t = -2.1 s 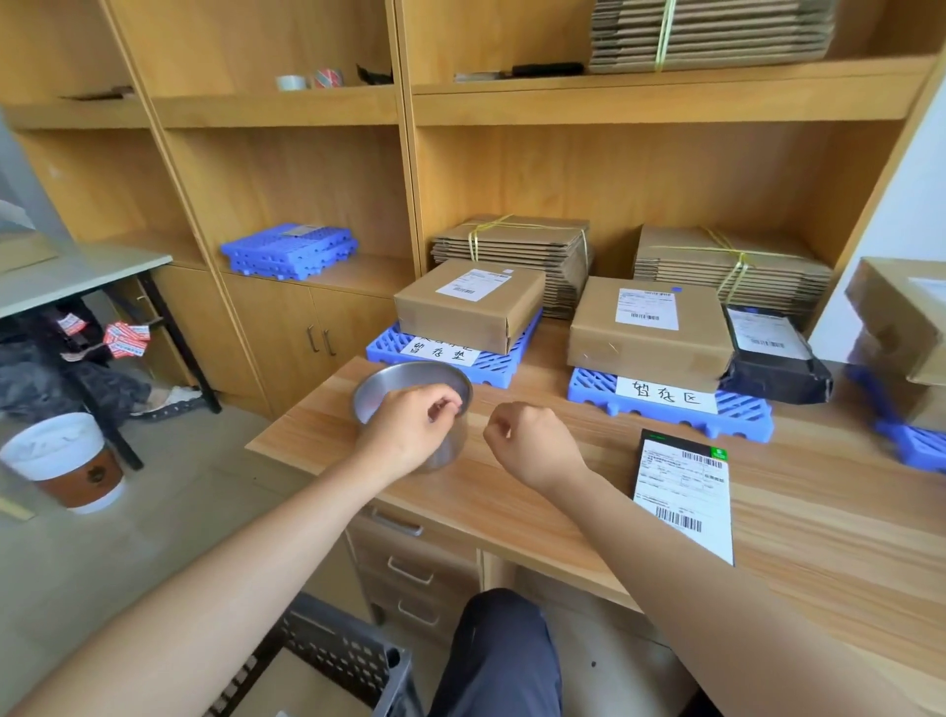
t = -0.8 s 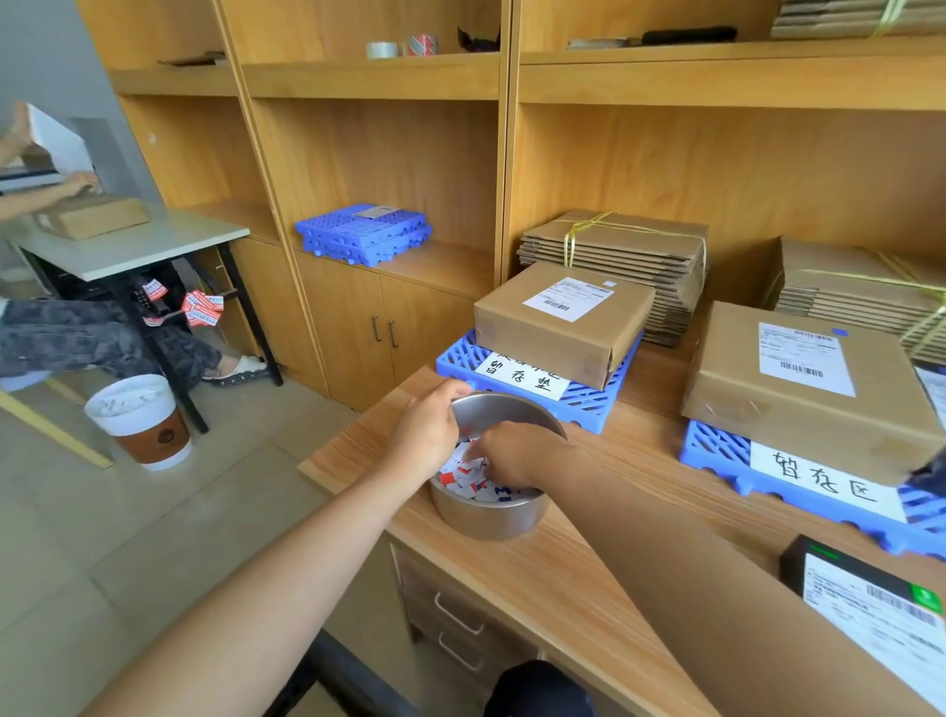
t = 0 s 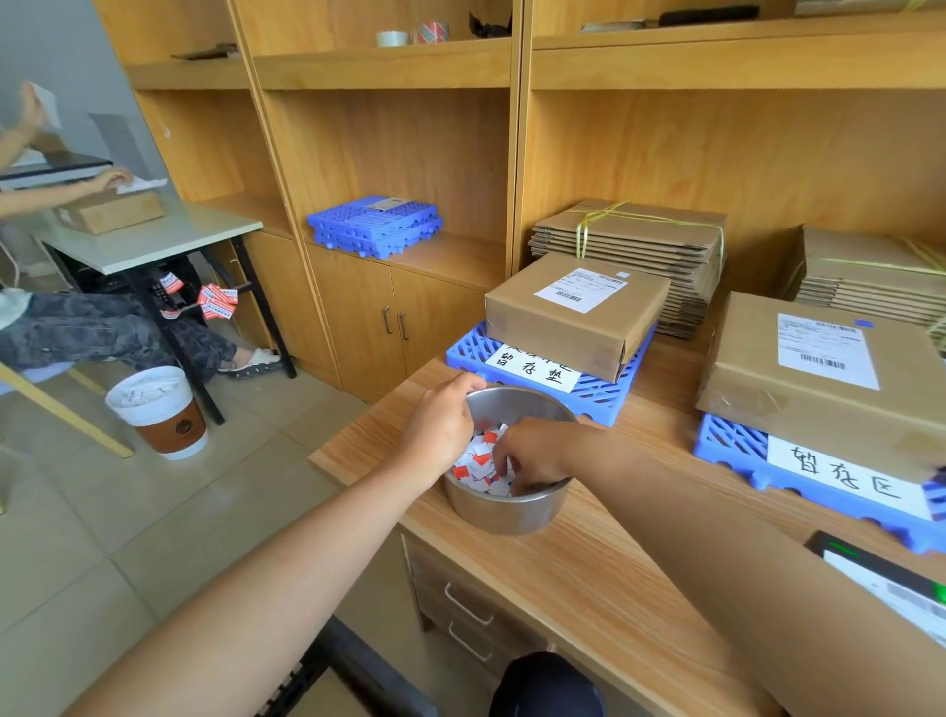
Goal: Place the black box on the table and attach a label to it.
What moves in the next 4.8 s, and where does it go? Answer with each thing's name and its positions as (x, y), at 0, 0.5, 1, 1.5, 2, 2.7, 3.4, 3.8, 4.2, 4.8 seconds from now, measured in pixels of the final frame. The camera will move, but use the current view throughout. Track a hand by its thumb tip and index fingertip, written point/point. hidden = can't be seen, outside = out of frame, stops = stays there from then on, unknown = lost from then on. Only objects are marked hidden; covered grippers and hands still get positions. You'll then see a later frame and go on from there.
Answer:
small blue sticker: hidden hidden hidden hidden (585, 407) (943, 611) (944, 609) (938, 598) (924, 601) (915, 602)
left hand: (454, 401)/(478, 383) (454, 404)/(481, 386) (463, 403)/(486, 387) (462, 402)/(489, 387) (511, 376)/(527, 370) (898, 612)/(916, 630) (938, 625)/(939, 621) outside/(938, 619) (908, 605)/(914, 608) (892, 596)/(906, 602)
right hand: (511, 486)/(498, 471) (518, 470)/(492, 467) (515, 493)/(496, 476) (516, 458)/(507, 462) (608, 413)/(588, 411) outside (938, 606)/outside (934, 609)/(941, 635) (931, 604)/(945, 632) (930, 604)/(927, 625)

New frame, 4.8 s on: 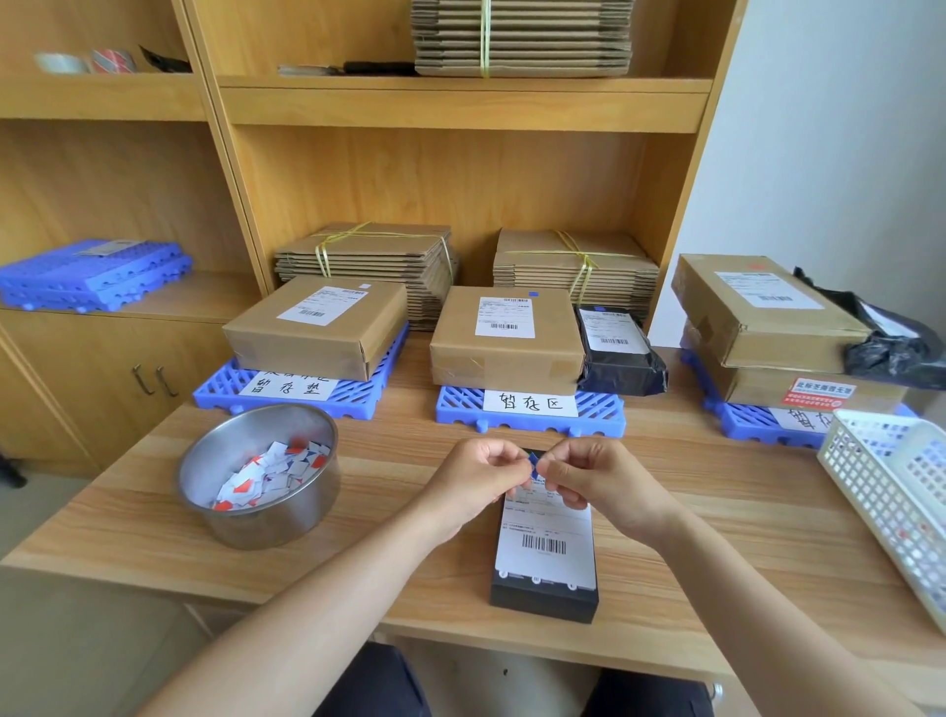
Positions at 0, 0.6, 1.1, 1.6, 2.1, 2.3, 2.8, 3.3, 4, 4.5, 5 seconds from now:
small blue sticker: (535, 469) (537, 466) (542, 465) (538, 462) (532, 460) (532, 460) (543, 449) (537, 445) (558, 445) (564, 449) (769, 428)
small white sticker backing paper: hidden hidden hidden hidden hidden hidden hidden hidden (502, 443) (481, 469) (689, 433)
left hand: (527, 471)/(532, 471) (531, 471)/(533, 475) (533, 474)/(535, 472) (533, 472)/(534, 467) (526, 473)/(527, 472) (526, 469)/(528, 468) (531, 453)/(537, 453) (528, 450)/(531, 453) (492, 448)/(498, 455) (474, 468)/(477, 469) (680, 427)/(684, 432)
right hand: (540, 466)/(540, 480) (541, 464)/(546, 485) (547, 461)/(556, 481) (544, 462)/(548, 478) (539, 456)/(541, 472) (536, 456)/(537, 470) (550, 447)/(555, 465) (553, 442)/(554, 446) (561, 446)/(566, 459) (567, 451)/(573, 464) (782, 443)/(780, 454)

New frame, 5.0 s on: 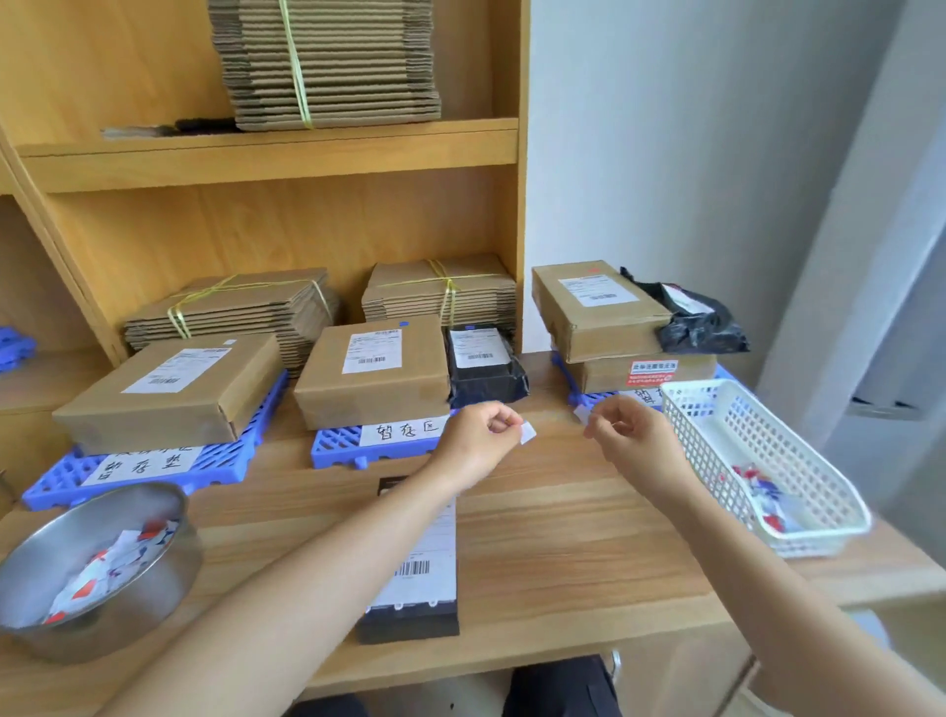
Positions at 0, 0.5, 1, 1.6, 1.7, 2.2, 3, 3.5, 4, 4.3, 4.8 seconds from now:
small blue sticker: (582, 414) (790, 431) (791, 436) (574, 429) (537, 429) (405, 450) (414, 480) (412, 482) (417, 482) stops
small white sticker backing paper: (526, 432) (734, 432) hidden hidden hidden hidden hidden hidden hidden hidden hidden
left hand: (518, 428)/(521, 431) (727, 433)/(723, 434) (735, 426)/(748, 436) (571, 421)/(570, 431) (532, 425)/(530, 434) (402, 447)/(399, 463) (408, 499)/(388, 467) (407, 500)/(389, 468) (406, 502)/(389, 473) stops
right hand: (594, 424)/(592, 435) (793, 438)/(790, 444) (795, 444)/(793, 446) (586, 440)/(583, 435) (554, 440)/(551, 439) (422, 454)/(429, 467) (434, 474)/(446, 477) (421, 473)/(449, 473) (426, 466)/(436, 451) (416, 470)/(443, 450) (441, 465)/(437, 447)

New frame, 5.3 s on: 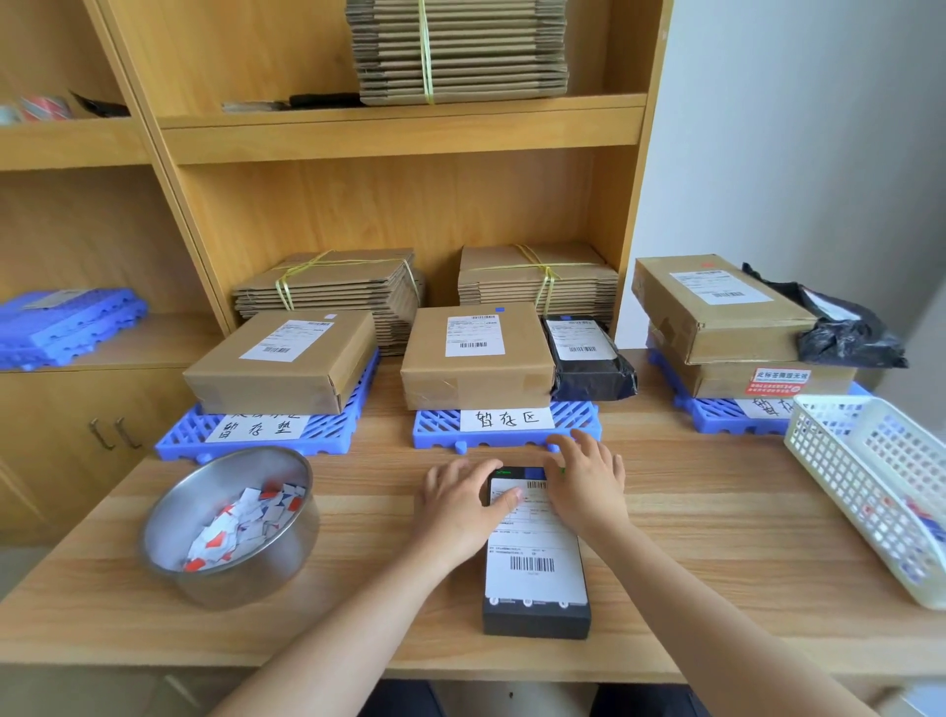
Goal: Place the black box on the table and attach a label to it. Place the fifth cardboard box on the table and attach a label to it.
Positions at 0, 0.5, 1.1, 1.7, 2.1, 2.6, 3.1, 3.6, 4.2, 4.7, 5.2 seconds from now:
black box with white shipping label: (534, 553) (533, 551) (557, 458) (557, 312) (512, 315) (507, 309) (506, 320) stops
left hand: (518, 488)/(499, 457) (517, 648)/(505, 525) (561, 541)/(550, 445) (559, 356)/(551, 306) (513, 341)/(504, 307) (486, 341)/(475, 313) (334, 437)/(353, 435) outside outside outside outside
right hand: (548, 458)/(549, 438) (547, 647)/(544, 523) (569, 540)/(565, 444) (567, 362)/(557, 310) (525, 344)/(524, 311) (514, 337)/(516, 313) (408, 401)/(422, 412) outside outside outside outside

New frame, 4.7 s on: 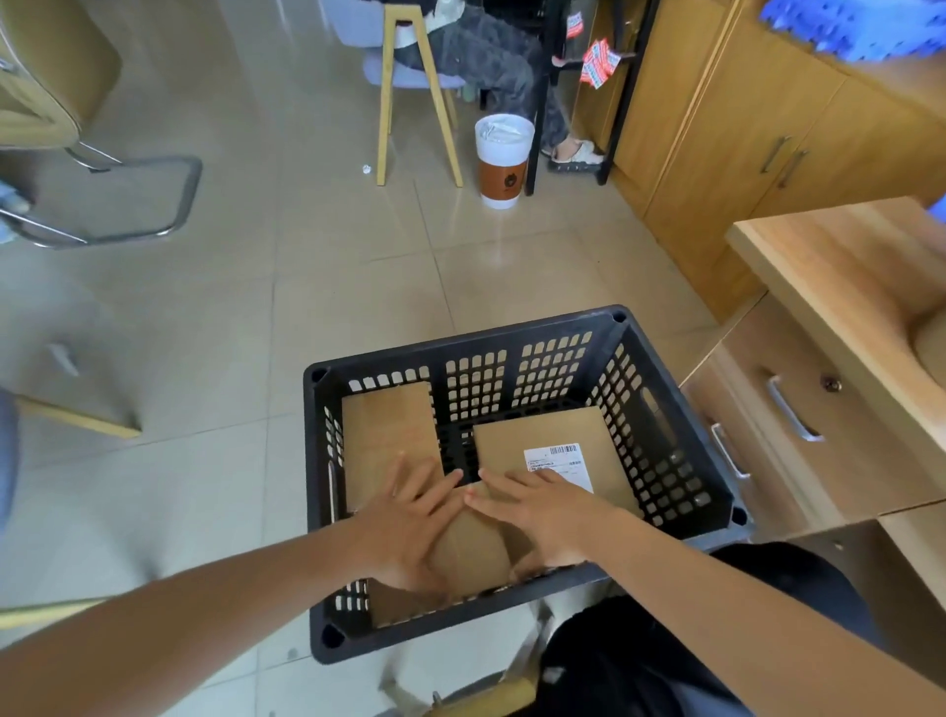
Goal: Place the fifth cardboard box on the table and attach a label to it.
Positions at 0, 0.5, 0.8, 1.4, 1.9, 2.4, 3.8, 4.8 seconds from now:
taped cardboard box with shipping label: (448, 557) (459, 547) (476, 533) (668, 561) hidden hidden hidden outside
left hand: (454, 595)/(472, 484) (520, 582)/(500, 466) (531, 563)/(524, 457) (717, 489)/(709, 325) unknown
right hand: (509, 574)/(465, 487) (534, 560)/(498, 461) (549, 534)/(519, 443) (760, 442)/(767, 315) unknown

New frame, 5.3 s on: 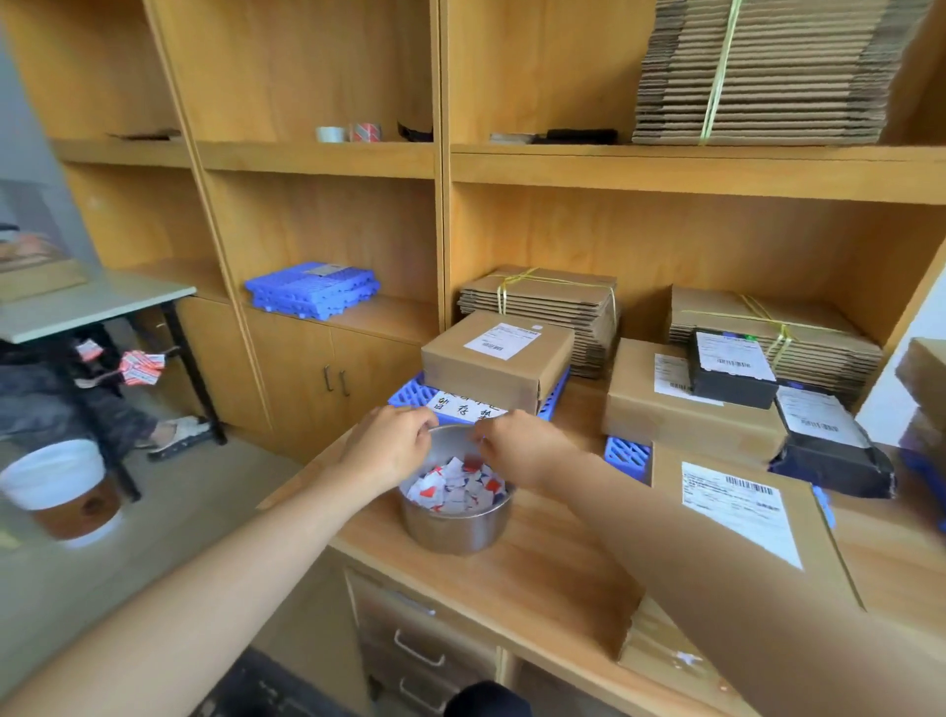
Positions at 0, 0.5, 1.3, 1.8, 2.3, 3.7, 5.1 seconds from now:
left hand: (416, 431)/(432, 429) (415, 448)/(432, 436) (408, 452)/(430, 438) (412, 444)/(428, 435) (472, 441)/(471, 442) (431, 441)/(442, 424) (423, 445)/(438, 427)
right hand: (488, 444)/(481, 445) (451, 511)/(441, 497) (444, 492)/(460, 504) (459, 459)/(463, 483) (473, 446)/(469, 453) (477, 499)/(464, 502) (465, 484)/(450, 488)

